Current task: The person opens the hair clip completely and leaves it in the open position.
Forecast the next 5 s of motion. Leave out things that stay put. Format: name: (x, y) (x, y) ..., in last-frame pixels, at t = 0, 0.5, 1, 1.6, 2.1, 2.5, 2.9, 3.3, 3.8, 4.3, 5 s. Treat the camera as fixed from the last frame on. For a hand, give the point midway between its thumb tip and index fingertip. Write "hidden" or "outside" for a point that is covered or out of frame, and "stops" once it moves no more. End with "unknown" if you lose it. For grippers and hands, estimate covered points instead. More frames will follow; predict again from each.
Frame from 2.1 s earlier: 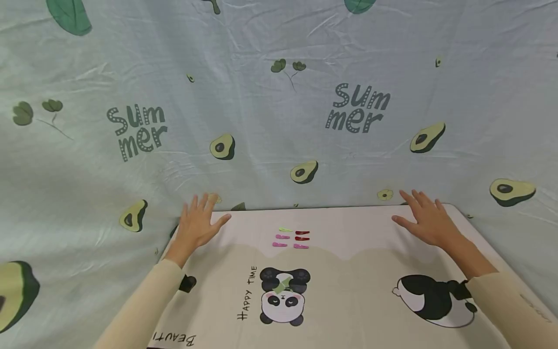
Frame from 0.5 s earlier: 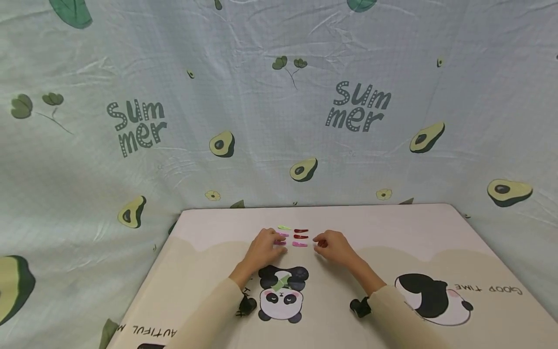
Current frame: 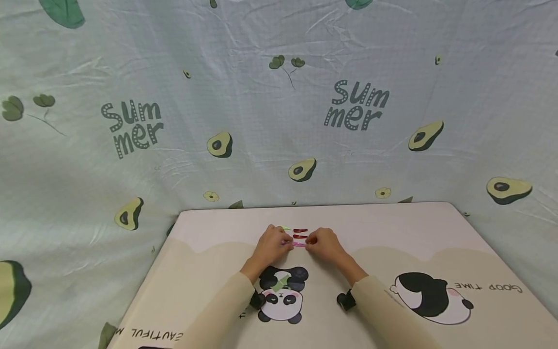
pink snap hair clip: (299, 245) (299, 245) (304, 241) (313, 238) (314, 243) (314, 246) (316, 249) stops
left hand: (289, 244) (292, 244) (296, 240) (304, 240) (305, 242) (305, 247) (307, 251) stops
right hand: (302, 244) (302, 244) (306, 239) (315, 238) (317, 245) (317, 248) (320, 252) stops

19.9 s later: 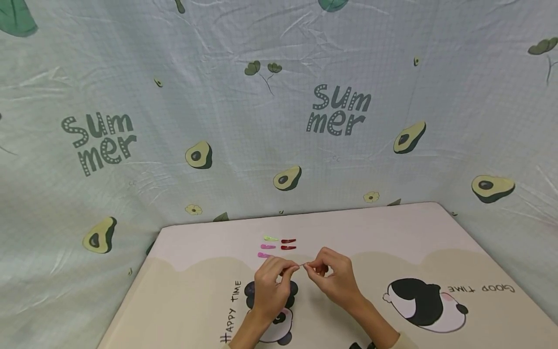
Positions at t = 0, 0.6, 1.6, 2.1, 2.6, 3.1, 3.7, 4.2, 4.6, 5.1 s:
pink snap hair clip: (301, 265) (301, 265) (301, 264) (301, 263) (301, 262) (302, 260) (306, 252) (318, 236) (321, 237) (322, 237)
right hand: (303, 269) (303, 269) (303, 271) (303, 269) (302, 267) (305, 265) (311, 257) (322, 239) (327, 239) (328, 240)

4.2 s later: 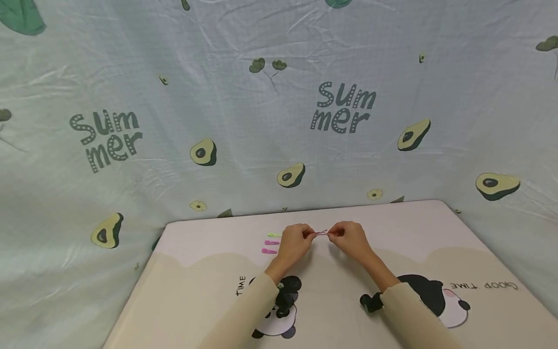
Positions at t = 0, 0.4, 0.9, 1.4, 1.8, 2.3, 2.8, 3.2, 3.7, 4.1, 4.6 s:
dark red snap hair clip: (292, 244) (292, 244) (292, 244) (292, 244) (292, 244) (290, 245) (291, 245) (292, 241) (298, 245) (303, 254) (305, 260)
left hand: (312, 235) (315, 234) (317, 233) (300, 227) (282, 238) (283, 244) (283, 245) (284, 242) (292, 244) (297, 251) (300, 258)
right hand: (326, 236) (330, 236) (331, 237) (317, 229) (299, 240) (295, 243) (295, 243) (297, 240) (302, 245) (311, 252) (312, 259)

